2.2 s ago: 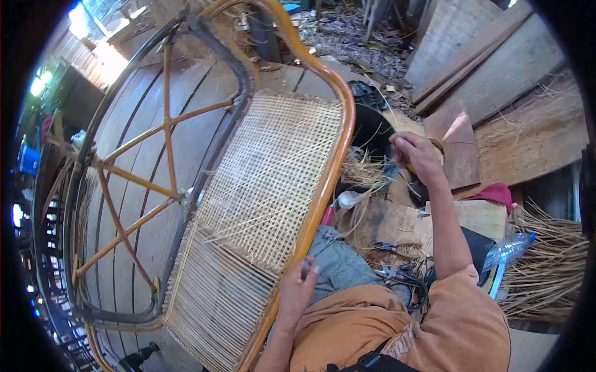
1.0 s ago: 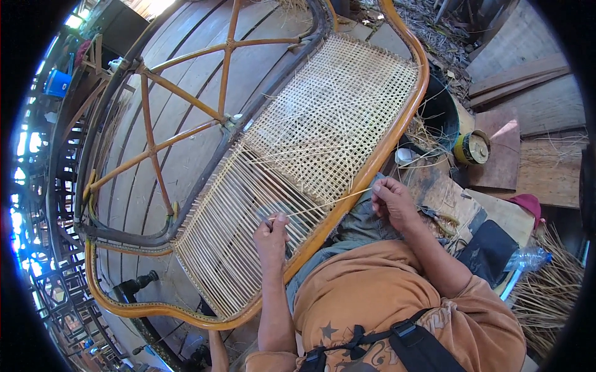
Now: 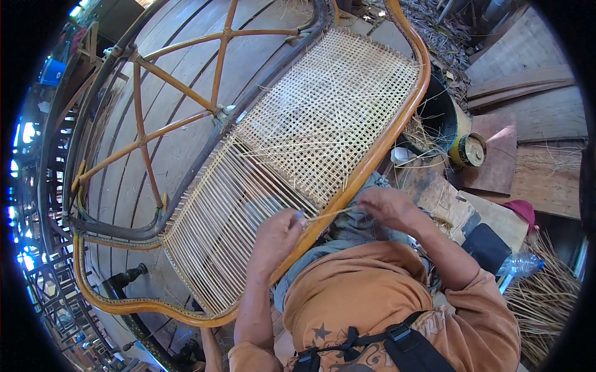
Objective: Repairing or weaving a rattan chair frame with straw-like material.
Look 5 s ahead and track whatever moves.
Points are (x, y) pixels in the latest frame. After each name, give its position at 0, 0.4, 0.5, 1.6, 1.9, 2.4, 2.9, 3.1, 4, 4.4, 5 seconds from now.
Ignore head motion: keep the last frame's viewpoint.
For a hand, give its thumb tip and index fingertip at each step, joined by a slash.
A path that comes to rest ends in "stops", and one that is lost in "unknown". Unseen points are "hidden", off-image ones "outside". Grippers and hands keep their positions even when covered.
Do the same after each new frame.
small knife with dark wrapped handle: (300, 219) (264, 198) (267, 197) (321, 247) (320, 252) (319, 261) (318, 272) (323, 265) hidden hidden hidden
long thin rattan strand: (331, 214) (327, 191) (328, 189) (364, 212) (358, 200) (360, 207) (348, 195) (367, 209) (349, 246) (339, 257) (436, 229)
left hand: (306, 223)/(300, 221) (274, 200)/(270, 205) (276, 201)/(271, 206) (329, 247)/(328, 242) (328, 242)/(328, 240) (329, 244)/(327, 241) (329, 235)/(329, 233) (338, 244)/(339, 243) (314, 283)/(312, 292) (292, 300)/(289, 307) (395, 231)/(387, 231)
right hand: (363, 210)/(362, 204) (377, 184)/(379, 183) (381, 182)/(383, 180) (426, 262)/(426, 258) (434, 268)/(434, 265) (441, 256)/(440, 255) (472, 246)/(474, 244) (400, 253)/(395, 244) (352, 259)/(349, 250) (443, 193)/(440, 189) (443, 250)/(447, 251)

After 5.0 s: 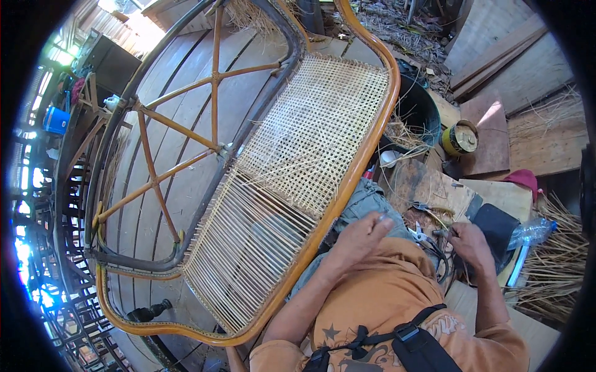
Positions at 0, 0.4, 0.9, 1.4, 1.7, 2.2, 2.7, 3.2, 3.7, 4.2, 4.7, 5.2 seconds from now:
small knife with dark wrapped handle: hidden hidden (312, 200) (312, 182) (311, 172) (311, 157) (306, 146) (275, 145) (287, 153) (290, 150) (280, 152) (255, 157)
long thin rattan strand: (433, 217) (408, 159) (330, 162) (345, 138) (350, 139) (351, 157) (352, 163) (336, 149) (340, 161) (342, 156) (335, 156) (326, 151)
left hand: (390, 224)/(384, 226) (316, 228)/(319, 235) (310, 202)/(308, 209) (348, 140)/(349, 151) (359, 145)/(360, 149) (321, 153)/(316, 159) (331, 146)/(330, 148) (315, 148)/(302, 149) (318, 150)/(315, 153) (321, 151)/(317, 153) (321, 149)/(308, 151) (298, 145)/(286, 148)
right hand: (447, 237)/(452, 238) (443, 254)/(451, 246) (319, 147)/(316, 144) (334, 114)/(334, 120) (331, 116)/(332, 118) (356, 147)/(363, 153) (354, 155)/(360, 159) (340, 131)/(346, 129) (346, 157)/(350, 157) (346, 157)/(350, 156) (344, 153)/(343, 151) (344, 145)/(343, 140)

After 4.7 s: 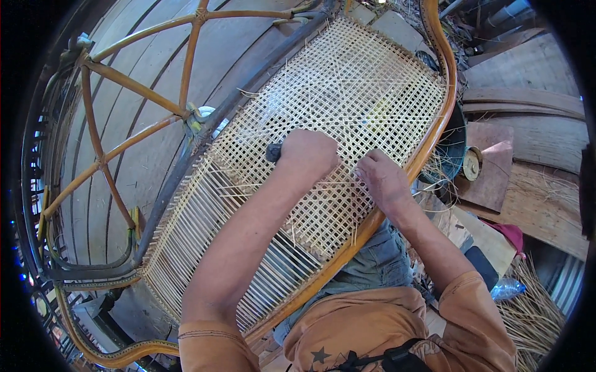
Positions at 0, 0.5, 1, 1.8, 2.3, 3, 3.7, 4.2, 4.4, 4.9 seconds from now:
small knife with dark wrapped handle: (277, 153) (239, 157) (333, 159) (270, 159) (236, 170) (309, 165) (339, 248) (336, 275) stops
long thin rattan strand: (347, 167) (340, 160) (373, 171) (322, 165) (304, 167) (430, 207) (447, 211) stops
pliers with yellowish handles: hidden hidden hidden hidden hidden (439, 250) (436, 240) (447, 241) stops
left hand: (338, 162)/(317, 159) (308, 151)/(286, 149) (342, 168)/(330, 165) (280, 162)/(259, 167) (247, 171)/(228, 175) (316, 166)/(304, 157) (354, 248)/(344, 248) (349, 285)/(343, 284) stops
right hand: (365, 173)/(364, 170) (374, 172)/(374, 163) (395, 185)/(394, 177) (376, 171)/(375, 168) (374, 171)/(376, 171) (490, 210)/(486, 210) (426, 245)/(431, 233) (413, 247)/(423, 234) (425, 243)/(427, 241) (418, 292)/(424, 286)

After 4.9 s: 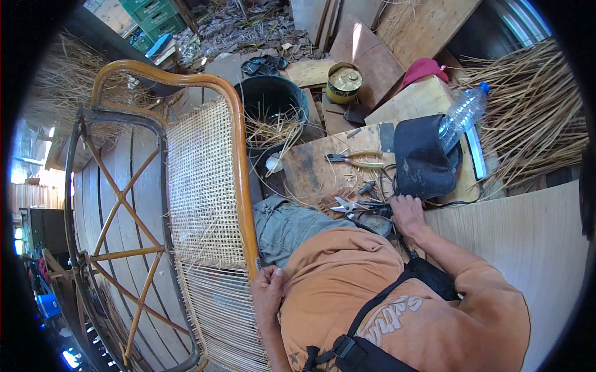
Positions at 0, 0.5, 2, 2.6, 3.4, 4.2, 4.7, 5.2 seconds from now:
small knife with dark wrapped handle: (259, 267) (262, 269) (260, 271) (293, 257) (264, 294) (237, 345) hidden hidden
round dark metal lid: (374, 224) (374, 224) (374, 224) (386, 207) (253, 248) (240, 321) (288, 300) (275, 300)
black-handled awl: (367, 188) (375, 180) (379, 173) (379, 173) (379, 173) (379, 173) hidden hidden
left hand: (278, 269)/(279, 271) (281, 271)/(283, 273) (280, 274)/(283, 276) (306, 254)/(301, 249) (245, 257)/(252, 257) (234, 327)/(234, 317) (287, 306)/(283, 298) (277, 300)/(278, 293)
right hand: (394, 215)/(393, 206) (386, 188)/(387, 176) (375, 214)/(377, 203) (394, 201)/(396, 198) (351, 211)/(342, 193) (359, 194)/(348, 178) (356, 207)/(351, 198) (278, 239)/(269, 231)

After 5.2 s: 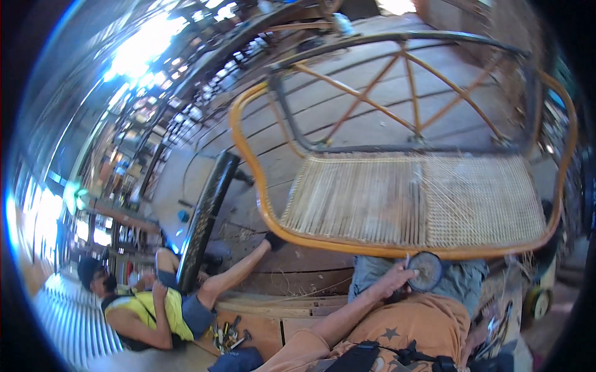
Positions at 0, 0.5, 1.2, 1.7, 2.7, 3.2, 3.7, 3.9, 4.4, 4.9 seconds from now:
small knife with dark wrapped handle: hidden hidden (398, 254) (409, 247) (418, 266) (433, 252) (445, 239) (448, 235) (462, 244) (438, 245)
long thin rattan strand: hidden hidden hidden (490, 196) (449, 172) (483, 186) (465, 216) (471, 217) (485, 209) (464, 223)
round dark metal lid: (424, 271) (441, 260) (412, 228) (423, 222) (438, 244) (464, 211) (464, 213) (471, 211) (503, 176) (495, 211)
small dark block: hidden hidden hidden (488, 201) (436, 188) (493, 174) (477, 213) hidden hidden hidden
left hand: (417, 269)/(418, 269) (438, 257)/(441, 254) (408, 232)/(410, 235) (417, 222)/(417, 223) (432, 242)/(431, 241) (456, 211)/(454, 202) (459, 215)/(458, 208) (464, 214)/(466, 207) (480, 218)/(479, 223) (457, 212)/(455, 220)
right hand: (458, 265)/(463, 256) (438, 250)/(439, 241) (499, 309)/(500, 306) (488, 204)/(486, 205) (437, 187)/(435, 188) (498, 173)/(494, 171) (472, 221)/(476, 209) (473, 218)/(474, 211) (508, 181)/(508, 183) (502, 218)/(503, 218)

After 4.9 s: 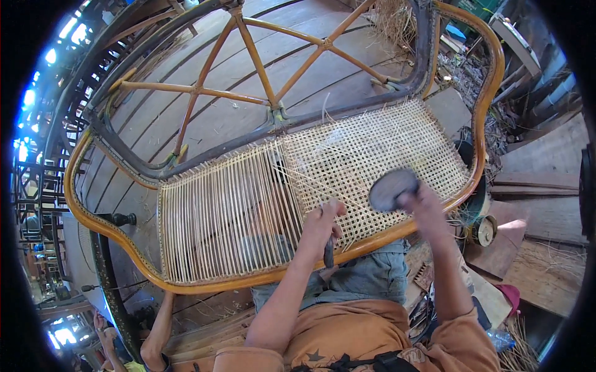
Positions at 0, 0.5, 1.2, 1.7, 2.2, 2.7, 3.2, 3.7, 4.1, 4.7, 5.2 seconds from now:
small knife with dark wrapped handle: (328, 249) (311, 272) (334, 248) (351, 241) (343, 246) (318, 262) (314, 270) (325, 233) (333, 206) (299, 206) (325, 186)
long thin rattan strand: (354, 209) (339, 192) (349, 192) (365, 187) (389, 191) (350, 201) (347, 189) (371, 185) (366, 197) (363, 207) (363, 215)
round dark metal lid: (393, 190) (314, 227) (341, 201) (360, 182) (456, 154) (414, 306) hidden hidden hidden hidden hidden
left hand: (339, 204)/(341, 209) (312, 231)/(308, 231) (338, 210)/(334, 199) (360, 205)/(362, 204) (344, 203)/(347, 202) (315, 229)/(331, 239) (322, 244)/(329, 250) (378, 210)/(375, 212) (335, 207)/(326, 211) (338, 206)/(330, 207) (348, 201)/(345, 201)
right hand: (406, 196)/(406, 193) (341, 206)/(341, 203) (356, 206)/(359, 200) (363, 189)/(360, 181) (463, 172)/(466, 163) (426, 301)/(429, 302) (345, 199)/(348, 198) (372, 187)/(368, 185) (365, 199)/(369, 205) (367, 212)/(371, 218) (366, 221)/(369, 228)

